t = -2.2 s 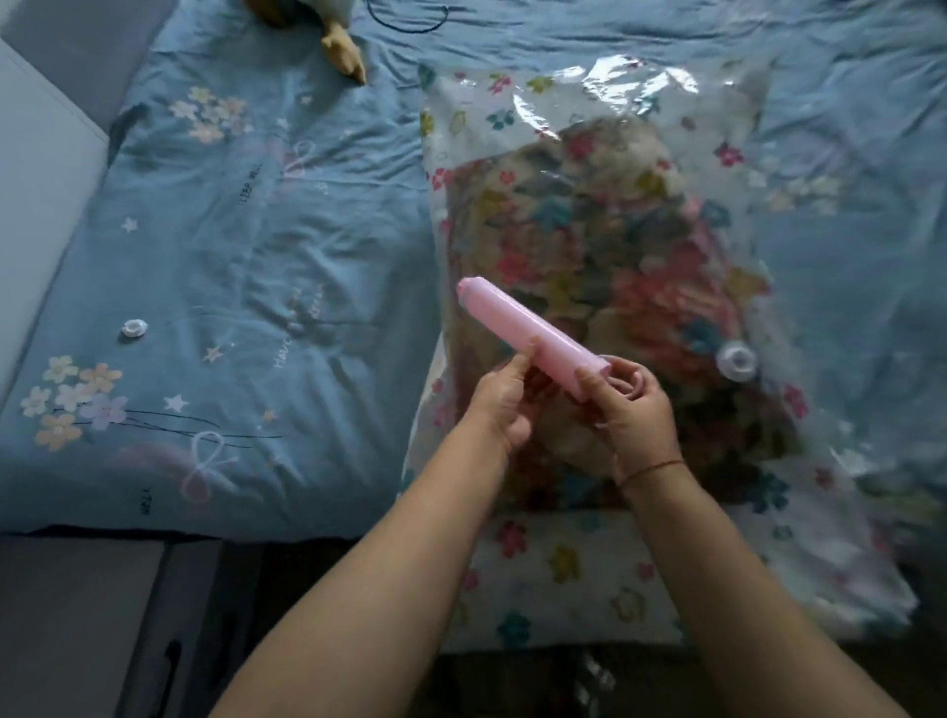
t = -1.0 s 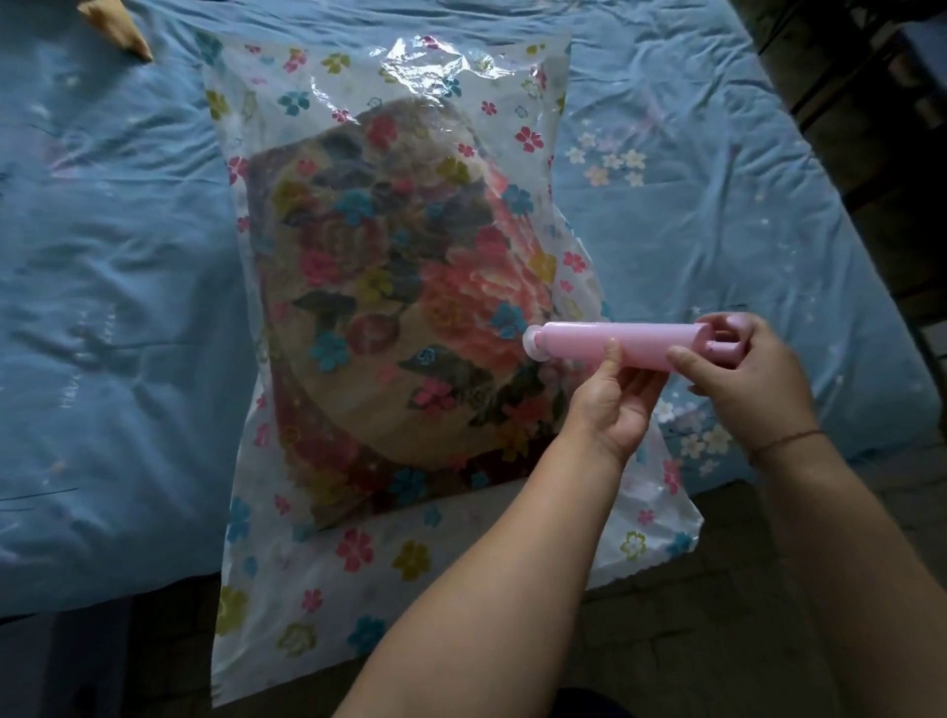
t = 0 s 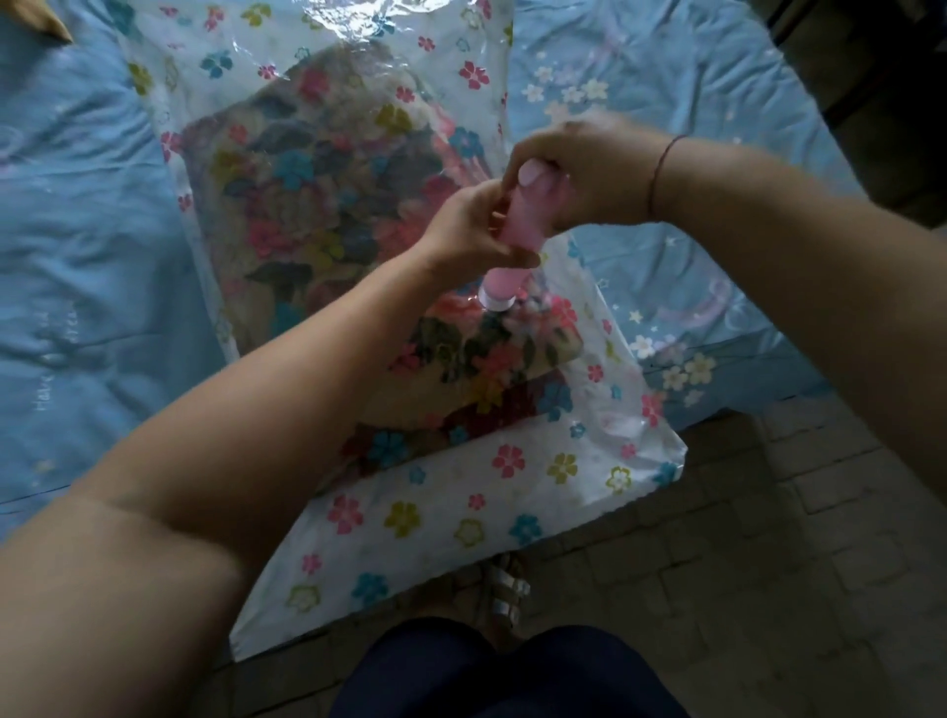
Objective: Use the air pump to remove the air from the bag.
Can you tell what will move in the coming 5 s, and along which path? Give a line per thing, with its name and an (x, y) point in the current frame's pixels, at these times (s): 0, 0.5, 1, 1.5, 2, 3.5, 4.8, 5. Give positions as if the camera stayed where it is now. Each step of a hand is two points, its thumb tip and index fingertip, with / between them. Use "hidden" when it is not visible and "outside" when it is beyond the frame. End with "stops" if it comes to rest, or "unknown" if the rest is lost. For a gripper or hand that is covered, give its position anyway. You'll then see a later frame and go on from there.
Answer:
pink hand air pump: (522, 229) (540, 225) (533, 226) (538, 228) (537, 230) (529, 231) (548, 244) (529, 243)
left hand: (532, 266)/(523, 216) (555, 261)/(532, 217) (552, 257)/(524, 211) (555, 267)/(533, 221) (562, 264)/(538, 212) (544, 261)/(526, 213) (486, 275)/(480, 276) (538, 275)/(516, 229)
right hand: (539, 207)/(510, 173) (574, 223)/(541, 174) (545, 220)/(515, 175) (528, 204)/(561, 168) (529, 181)/(574, 169) (528, 226)/(546, 165) (551, 219)/(582, 173) (503, 219)/(552, 174)

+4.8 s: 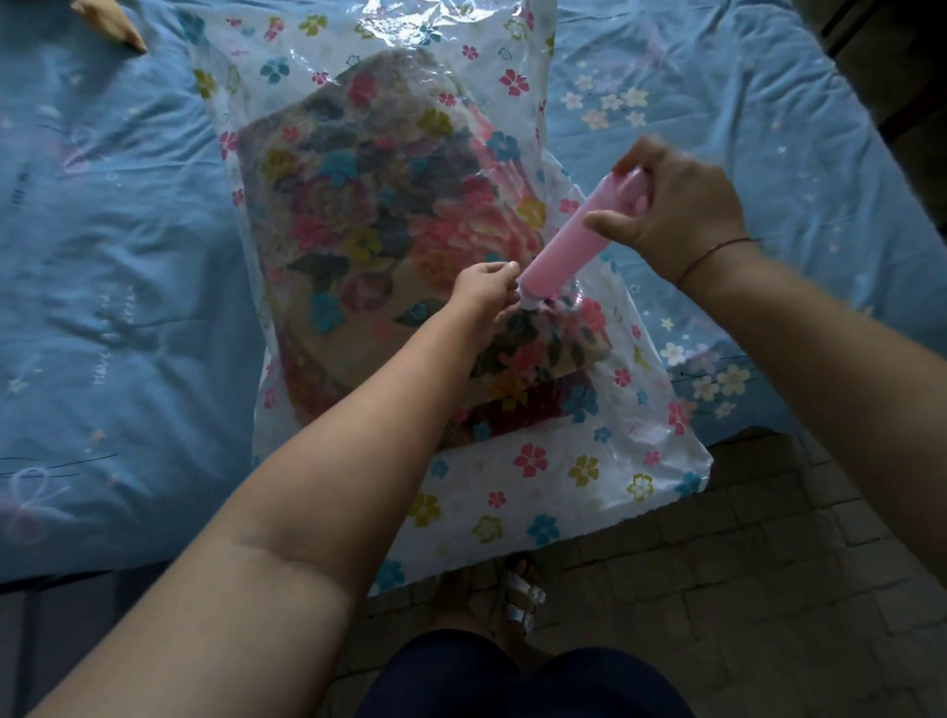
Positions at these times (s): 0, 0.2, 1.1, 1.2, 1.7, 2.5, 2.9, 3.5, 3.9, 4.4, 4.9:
pink hand air pump: (580, 241) (561, 239) (553, 230) (551, 228) (573, 229) (631, 138) (600, 161) (593, 180) (591, 181) (575, 214) (580, 190)
left hand: (517, 272)/(511, 273) (569, 271)/(549, 226) (554, 253)/(549, 217) (568, 254)/(552, 211) (613, 247)/(585, 189) (624, 195)/(606, 147) (601, 210)/(586, 159) (590, 227)/(580, 169) (589, 228)/(572, 177) (595, 234)/(576, 182) (590, 220)/(567, 170)
right hand: (584, 215)/(617, 171) (536, 213)/(587, 171) (565, 222)/(572, 160) (561, 213)/(585, 161) (579, 216)/(594, 192) outside outside/(687, 54) (652, 3)/(641, 86) outside/(639, 69) (581, 129)/(611, 197) (589, 89)/(628, 153)

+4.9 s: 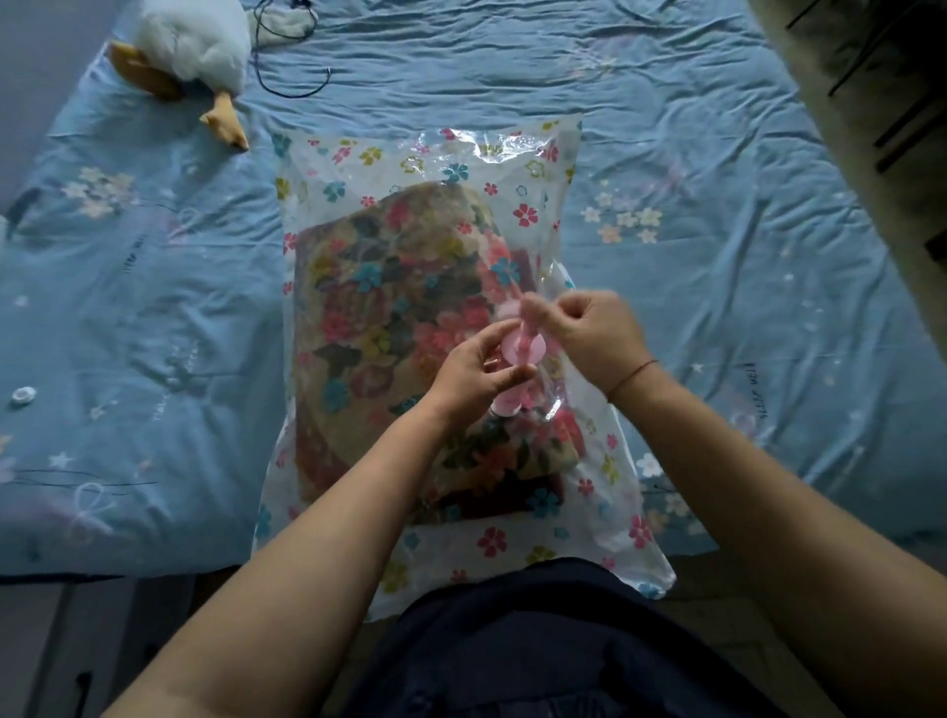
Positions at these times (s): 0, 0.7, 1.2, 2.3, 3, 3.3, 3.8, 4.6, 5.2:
pink hand air pump: (521, 355) (527, 352) (515, 360) (525, 353) (525, 338) (519, 341) (529, 351) (542, 328) (543, 330)
left hand: (534, 372)/(525, 326) (539, 375)/(536, 327) (537, 369)/(528, 324) (539, 379)/(533, 330) (539, 369)/(532, 319) (535, 364)/(528, 316) (550, 376)/(539, 326) (565, 357)/(547, 297) (564, 365)/(546, 306)
right hand: (520, 297)/(549, 343) (534, 285)/(543, 340) (511, 309)/(537, 363) (565, 256)/(550, 320) (596, 183)/(567, 259) (518, 274)/(530, 326) (537, 309)/(549, 355) (570, 250)/(578, 311) (558, 272)/(555, 330)

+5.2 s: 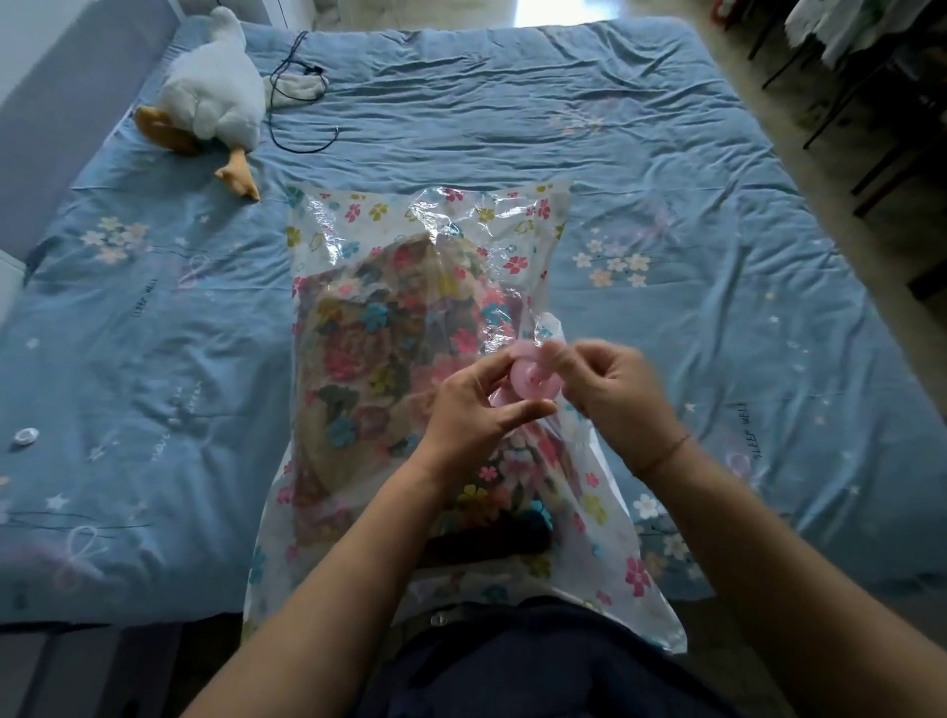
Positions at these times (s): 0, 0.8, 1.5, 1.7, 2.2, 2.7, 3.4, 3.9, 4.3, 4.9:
right hand: (544, 327)/(544, 378) (543, 323)/(543, 371) (547, 295)/(543, 352) (589, 258)/(578, 330) (597, 257)/(572, 321) (539, 334)/(541, 389) (576, 301)/(554, 359) (536, 343)/(539, 395) (540, 347)/(536, 395) (628, 253)/(598, 330)

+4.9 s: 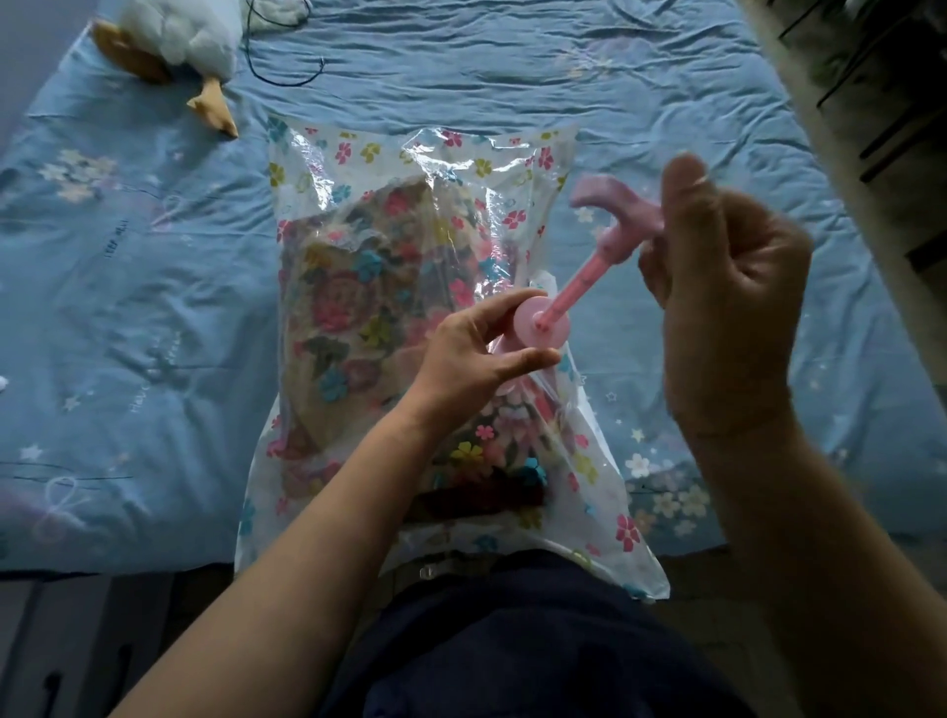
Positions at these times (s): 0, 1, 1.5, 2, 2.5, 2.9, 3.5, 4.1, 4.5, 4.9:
pink hand air pump: (545, 318) (525, 336) (531, 337) (541, 325) (536, 334) (538, 330) (527, 341) (540, 340) (539, 341) (540, 331)
left hand: (552, 361)/(536, 288) (539, 372)/(525, 318) (539, 374)/(525, 315) (547, 368)/(536, 300) (542, 373)/(527, 312) (545, 369)/(535, 299) (542, 375)/(533, 319) (545, 380)/(537, 313) (547, 379)/(538, 310) (545, 371)/(530, 302)
right hand: (665, 167)/(625, 258) (537, 291)/(527, 343) (549, 274)/(543, 339) (672, 186)/(634, 287) (634, 222)/(598, 308) (657, 207)/(618, 294) (546, 290)/(552, 351) (649, 196)/(600, 283) (670, 191)/(605, 273) (684, 169)/(644, 281)

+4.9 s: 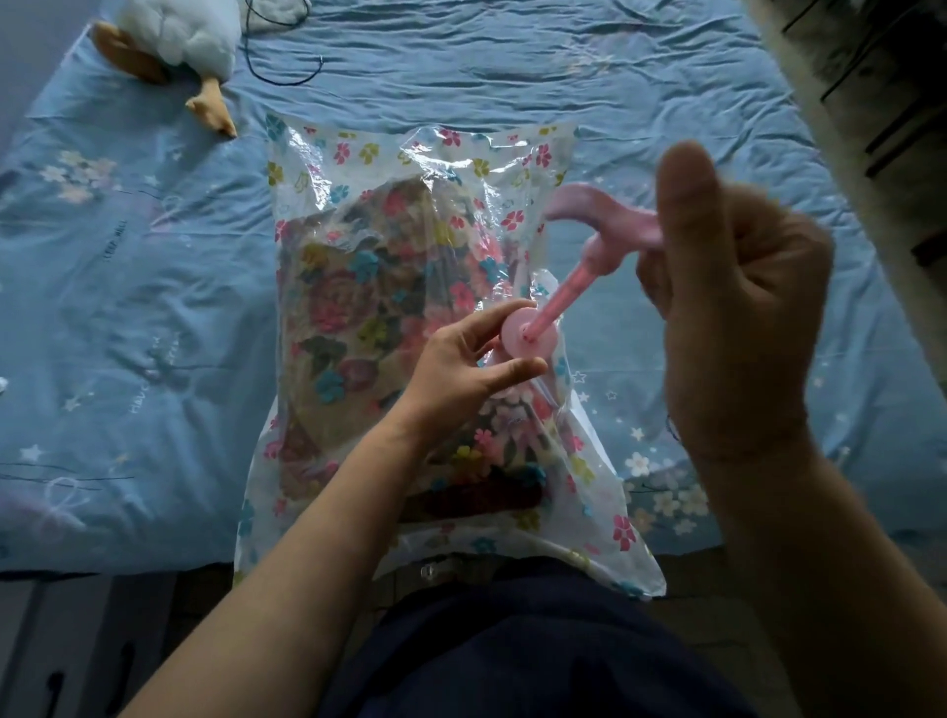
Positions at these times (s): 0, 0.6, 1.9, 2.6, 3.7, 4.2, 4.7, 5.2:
pink hand air pump: (533, 330) (518, 337) (526, 350) (526, 348) (537, 328) (528, 336) (527, 338) (523, 347)
left hand: (540, 370)/(525, 300) (539, 372)/(530, 316) (544, 383)/(538, 319) (548, 382)/(536, 318) (546, 367)/(534, 297) (541, 376)/(529, 311) stops
right hand: (672, 162)/(632, 278) (528, 281)/(534, 353) (543, 295)/(564, 360) (545, 282)/(592, 356) (679, 156)/(619, 252) (617, 196)/(606, 286) (548, 266)/(558, 339) (524, 288)/(547, 343)

